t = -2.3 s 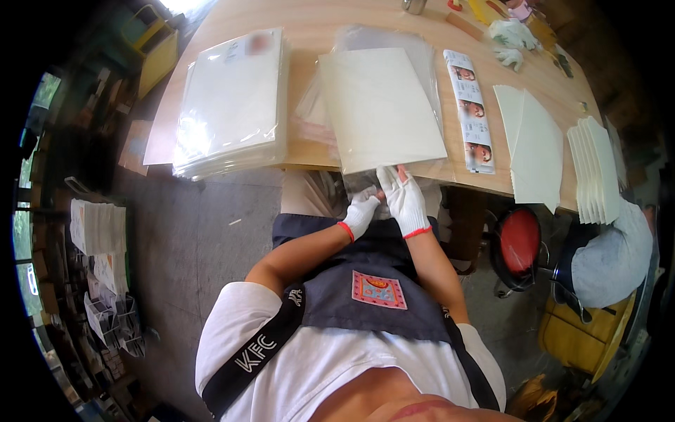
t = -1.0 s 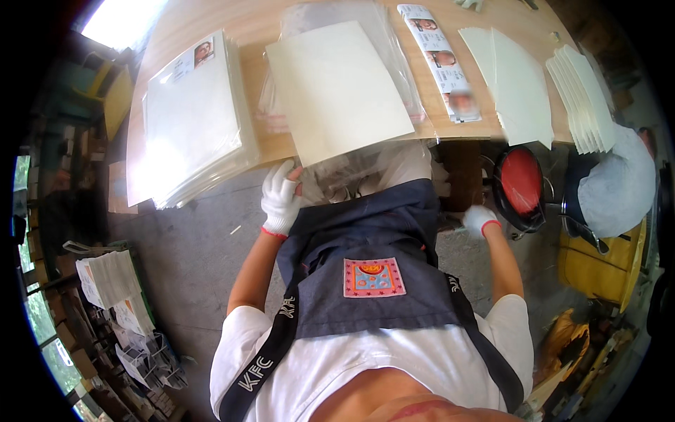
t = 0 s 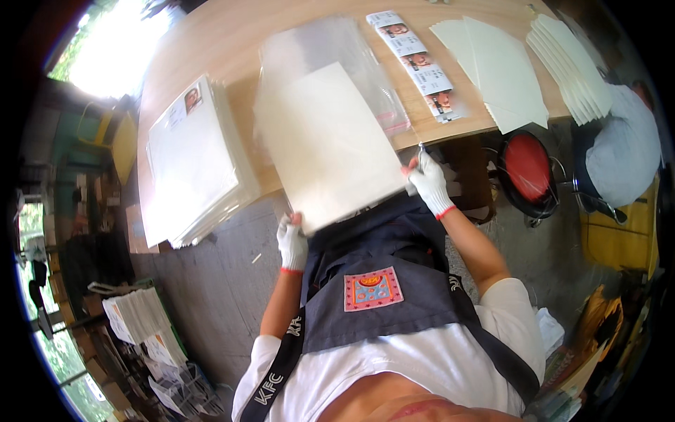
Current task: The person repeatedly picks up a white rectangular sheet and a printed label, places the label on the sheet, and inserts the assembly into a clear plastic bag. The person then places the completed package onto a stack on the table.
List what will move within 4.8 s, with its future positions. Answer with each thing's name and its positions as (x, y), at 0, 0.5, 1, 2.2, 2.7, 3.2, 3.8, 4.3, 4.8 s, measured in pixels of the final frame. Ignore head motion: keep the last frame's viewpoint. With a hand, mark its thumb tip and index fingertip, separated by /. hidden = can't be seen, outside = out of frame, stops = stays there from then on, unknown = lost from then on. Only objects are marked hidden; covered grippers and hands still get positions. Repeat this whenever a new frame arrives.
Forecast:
white rectangular sheet: (329, 148) (342, 156) (338, 148) (338, 148) (338, 148) (338, 148) (338, 148) (338, 160) (249, 151)
clear plastic bag: (329, 148) (342, 156) (338, 148) (338, 148) (338, 148) (338, 148) (338, 148) (338, 160) (249, 151)
printed label with a face photo: (436, 93) (436, 93) (424, 104) (425, 95) outside (321, 99) (333, 105) (328, 104) (253, 79)
long white label backing strip: (413, 65) (413, 65) (409, 69) (413, 65) (447, 79) stops
printed label with a face photo: (411, 55) (411, 55) (407, 69) (409, 53) (445, 65) stops
printed label with a face photo: (389, 25) (389, 25) (389, 35) (387, 27) (439, 39) hidden hidden hidden hidden
left hand: (297, 215)/(298, 218) (317, 182)/(317, 180) (404, 124)/(409, 127) (403, 118)/(405, 118) (409, 135)/(412, 129) (347, 146)/(349, 135) (326, 123)/(318, 107) (319, 225)/(300, 214) (216, 220)/(203, 205)
right hand: (403, 168)/(411, 169) (440, 117)/(439, 103) (428, 125)/(430, 120) (440, 87)/(438, 89) (453, 17)/(454, 18) (357, 98)/(352, 90) (369, 111)/(367, 107) (421, 185)/(429, 183) (348, 186)/(352, 196)

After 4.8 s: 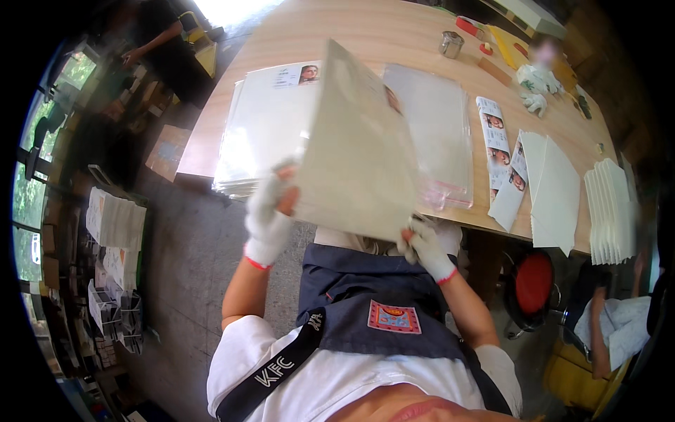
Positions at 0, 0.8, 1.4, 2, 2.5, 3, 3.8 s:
white rectangular sheet: (356, 153) (286, 120) stops
clear plastic bag: (356, 153) (286, 120) stops
printed label with a face photo: (388, 97) (294, 74) stops
white rectangular sheet: (556, 190) (556, 190) (556, 193) (577, 187) (470, 251) (463, 226) (445, 219)
clear plastic bag: (427, 135) (427, 135) (427, 135) (409, 131) (418, 122) (422, 121) (422, 127)
left hand: (289, 190)/(287, 170) (226, 177)/(228, 157) (304, 152)/(306, 127) (417, 178)/(425, 160) (388, 169)/(396, 160) (382, 159)/(395, 152) (431, 209)/(431, 200)
right hand: (404, 229)/(402, 239) (502, 225)/(495, 222) (540, 214)/(533, 210) (579, 229)/(577, 224) (534, 281)/(519, 267) (496, 280)/(489, 270) (461, 277)/(452, 275)

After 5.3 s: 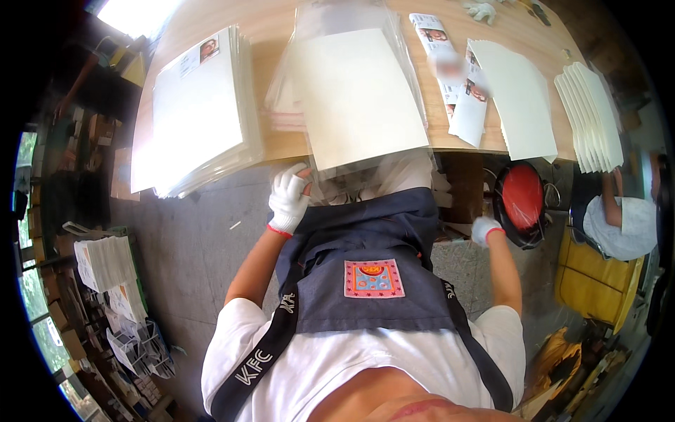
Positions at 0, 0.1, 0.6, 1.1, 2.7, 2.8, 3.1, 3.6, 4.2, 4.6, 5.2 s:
long white label backing strip: (472, 97) (472, 97) (472, 97) (472, 97) (431, 104) (431, 104) (432, 101) (441, 80) (431, 63) stops
white rectangular sheet: (361, 97) (357, 97) (349, 108) (360, 146) stops
clear plastic bag: (362, 102) (358, 102) (349, 108) (360, 146) stops
printed label with a face photo: (476, 83) (476, 83) (476, 83) (476, 83) (428, 83) (428, 83) (427, 85) (511, 51) (361, 79) (366, 90) (364, 89)
printed label with a face photo: hidden hidden hidden (478, 59) (413, 49) (412, 49) (410, 53) (463, 31) (392, 29) stops
left hand: (309, 184)/(308, 173) (314, 181)/(320, 169) (301, 169)/(298, 175) (283, 193)/(288, 187) (438, 112)/(436, 111) (438, 111)/(436, 110) (435, 104)/(434, 100) (419, 94)/(418, 87) (361, 141)/(370, 136) (354, 102)/(350, 84) (320, 180)/(298, 155)
right hand: (477, 209)/(479, 207) (454, 194)/(457, 184) (413, 148)/(418, 154) (453, 150)/(458, 142) (450, 106)/(451, 108) (450, 104)/(451, 106) (452, 95)/(452, 100) (542, 50)/(537, 52) (389, 93)/(381, 87) (395, 105)/(390, 100) (429, 169)/(439, 168)

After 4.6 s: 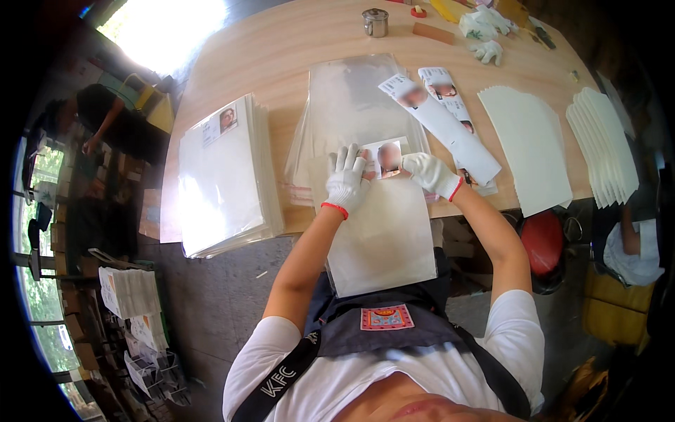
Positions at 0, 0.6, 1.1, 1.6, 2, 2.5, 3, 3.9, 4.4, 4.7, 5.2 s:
white rectangular sheet: (377, 218) (377, 218) (307, 196) (221, 177) stops
clear plastic bag: (377, 218) (377, 218) (307, 196) (221, 177) stops
printed label with a face photo: (380, 159) (377, 161) (338, 127) (222, 119) stops
white rectangular sheet: (527, 148) (527, 148) (527, 148) (527, 148) (527, 148) (530, 142) (499, 159) (433, 207) (421, 218) (392, 198) (366, 159)
clear plastic bag: (356, 116) (356, 116) (356, 116) (356, 116) (356, 116) (356, 116) (352, 125) (356, 126) (361, 124) (371, 147) (367, 168)
left hand: (369, 172)/(364, 153) (338, 248)/(317, 227) (261, 254)/(249, 234) (204, 223)/(193, 212) (190, 227)/(170, 218) (345, 199)/(345, 181) (336, 159)/(338, 149) (334, 166)/(348, 156) (395, 173)/(396, 160) (396, 240)/(399, 230) (350, 246)/(352, 242)
right hand: (409, 172)/(403, 168) (442, 235)/(452, 233) (382, 244)/(383, 244) (280, 177)/(287, 187) (504, 197)/(500, 196) (559, 187)/(551, 189) (550, 220)/(543, 206) (478, 261)/(473, 246) (463, 279)/(453, 267) (416, 257)/(408, 252) (372, 250)/(368, 243)

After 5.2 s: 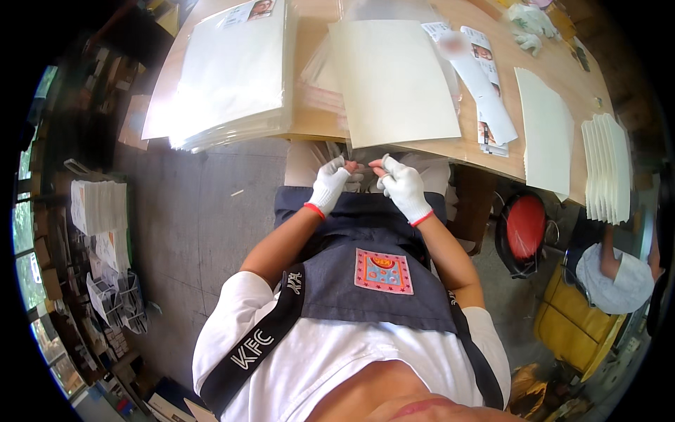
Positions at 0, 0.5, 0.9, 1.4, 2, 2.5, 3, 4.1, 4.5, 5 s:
long white label backing strip: (477, 81) (477, 81) (477, 81) (477, 81) (477, 81) (481, 88) (477, 172) (490, 213) (484, 222) (467, 224)
white rectangular sheet: (393, 82) (390, 86) (390, 90) (383, 104) (391, 137) stops
clear plastic bag: (393, 90) (391, 92) (390, 96) (383, 104) (390, 137) stops
printed label with a face photo: (445, 38) (445, 38) (445, 38) (445, 38) (445, 38) (451, 46) (472, 114) (543, 204) (495, 118) (405, 82)
left hand: (353, 165)/(354, 163) (342, 170)/(347, 172) (330, 168)/(343, 154) (322, 156)/(317, 163) (324, 192)/(319, 190) (428, 148)/(429, 142) (461, 147)/(459, 146) (473, 213)/(485, 196) (453, 182)/(456, 168) (374, 90)/(371, 68)
right hand: (377, 173)/(374, 165) (451, 153)/(446, 154) (473, 225)/(479, 219) (436, 155)/(441, 163) (465, 221)/(469, 217) (511, 150)/(511, 143) (469, 246)/(475, 237) (557, 206)/(553, 208) (523, 145)/(532, 130) (435, 103)/(435, 94)

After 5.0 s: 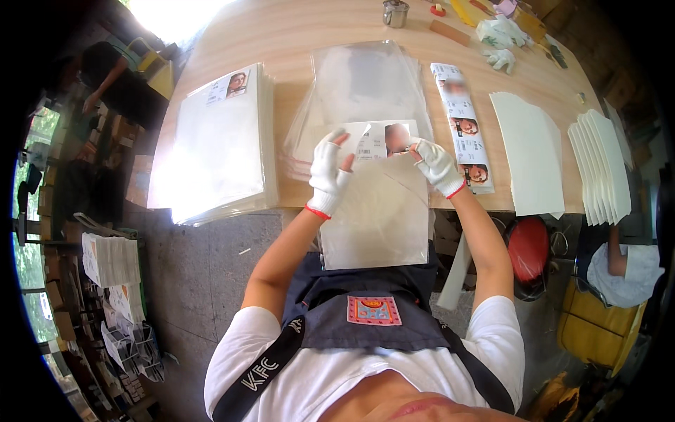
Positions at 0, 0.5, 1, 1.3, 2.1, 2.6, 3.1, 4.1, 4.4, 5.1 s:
white rectangular sheet: (371, 197) (371, 197) (371, 197) (368, 198) (231, 135) (219, 141) stops
clear plastic bag: (371, 197) (371, 197) (371, 197) (368, 198) (231, 135) (219, 141) stops
printed label with a face photo: (382, 140) (388, 146) (386, 145) (384, 145) (235, 83) (227, 90) stops
white rectangular sheet: (529, 153) (529, 153) (529, 153) (529, 153) (529, 153) (532, 157) (544, 147) (425, 200) (419, 200) (369, 137)
clear plastic bag: (369, 103) (369, 103) (369, 103) (369, 103) (369, 103) (369, 103) (362, 115) (367, 108) (369, 107) (371, 142)
left hand: (351, 157)/(345, 136) (373, 157)/(371, 137) (343, 212)/(328, 183) (324, 251)/(311, 233) (194, 190)/(185, 175) (263, 170)/(255, 146) (343, 150)/(347, 140) (334, 150)/(344, 134) (383, 144)/(377, 127) (375, 221)/(381, 215)
right hand: (414, 156)/(412, 147) (417, 165)/(412, 155) (439, 222)/(450, 221) (422, 247)/(424, 252) (365, 166)/(357, 160) (532, 204)/(522, 211) (557, 196)/(554, 192) (454, 261)/(447, 247) (451, 267)/(447, 254) (399, 200)/(388, 195)

